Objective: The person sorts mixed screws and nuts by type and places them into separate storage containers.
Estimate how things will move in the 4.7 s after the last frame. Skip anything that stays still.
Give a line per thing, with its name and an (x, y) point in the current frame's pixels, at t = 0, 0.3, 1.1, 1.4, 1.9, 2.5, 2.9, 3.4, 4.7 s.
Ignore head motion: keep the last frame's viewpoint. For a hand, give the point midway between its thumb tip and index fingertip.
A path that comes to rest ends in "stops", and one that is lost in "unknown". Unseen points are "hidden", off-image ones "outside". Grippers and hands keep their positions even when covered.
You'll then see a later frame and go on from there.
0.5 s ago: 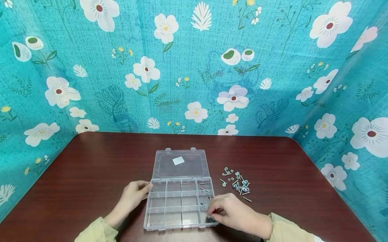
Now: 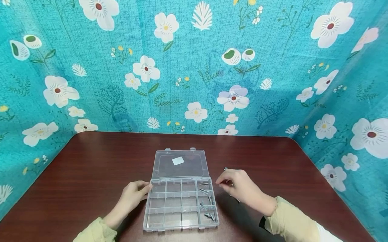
short wide-head silver screw: (224, 185) (224, 185) (223, 185) (222, 185) (211, 200) (207, 213) stops
right hand: (221, 184) (226, 181) (226, 186) (224, 185) (214, 201) (212, 211) (224, 187) (235, 171) (232, 176)

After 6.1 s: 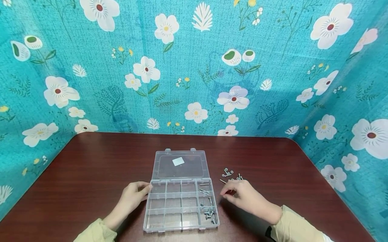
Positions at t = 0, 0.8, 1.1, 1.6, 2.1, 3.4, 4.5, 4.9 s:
short silver screw: hidden (234, 186) (233, 186) (222, 193) (208, 217) hidden hidden hidden
short silver screw: hidden hidden hidden hidden (239, 188) (236, 187) (220, 194) (209, 219)
right hand: (226, 195) (237, 187) (237, 187) (225, 194) (213, 218) (240, 191) (222, 195) (214, 222)

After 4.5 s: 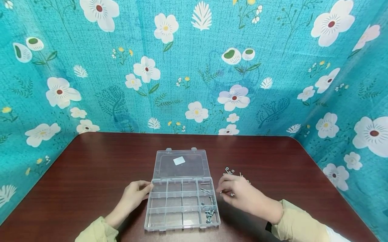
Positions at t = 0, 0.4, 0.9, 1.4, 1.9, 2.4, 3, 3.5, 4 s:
short silver screw: (220, 193) (209, 218) hidden hidden hidden hidden hidden hidden hidden
long thin silver screw: hidden (237, 184) (237, 184) (237, 184) (237, 184) (235, 184) (228, 179) (198, 180) (188, 184)
right hand: (223, 194) (214, 221) (219, 206) (232, 181) (240, 183) (239, 187) (231, 182) (203, 183) (192, 185)

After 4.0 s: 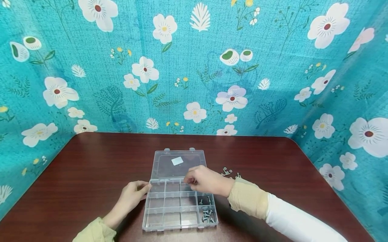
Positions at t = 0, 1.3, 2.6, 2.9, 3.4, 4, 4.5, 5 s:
long thin silver screw: (186, 184) (186, 193) (186, 193) (186, 193) (186, 193) hidden hidden hidden
long thin silver screw: hidden hidden (242, 194) (229, 184) (201, 180) (189, 183) (190, 186) (190, 186)
right hand: (190, 184) (237, 186) (247, 196) (235, 187) (204, 182) (194, 184) (212, 187) (232, 192)

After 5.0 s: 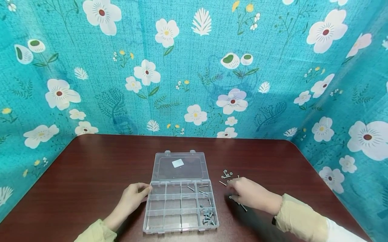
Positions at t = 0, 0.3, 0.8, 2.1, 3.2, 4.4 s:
long thin silver screw: (244, 207) (243, 206) (242, 205) (195, 183) hidden hidden
right hand: (233, 194) (242, 202) (246, 205) (197, 185) (220, 172) (224, 184)

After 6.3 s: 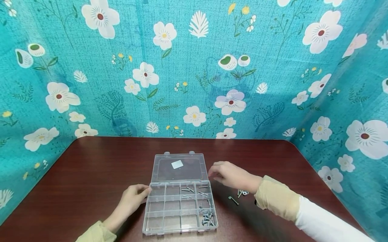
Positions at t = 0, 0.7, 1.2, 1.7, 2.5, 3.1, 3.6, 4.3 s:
long thin silver screw: hidden (226, 178) (226, 178) (225, 178) (198, 181) (188, 186) hidden hidden
right hand: (214, 179) (230, 173) (228, 178) (229, 181) (201, 183) (192, 187) (207, 173) (223, 169)

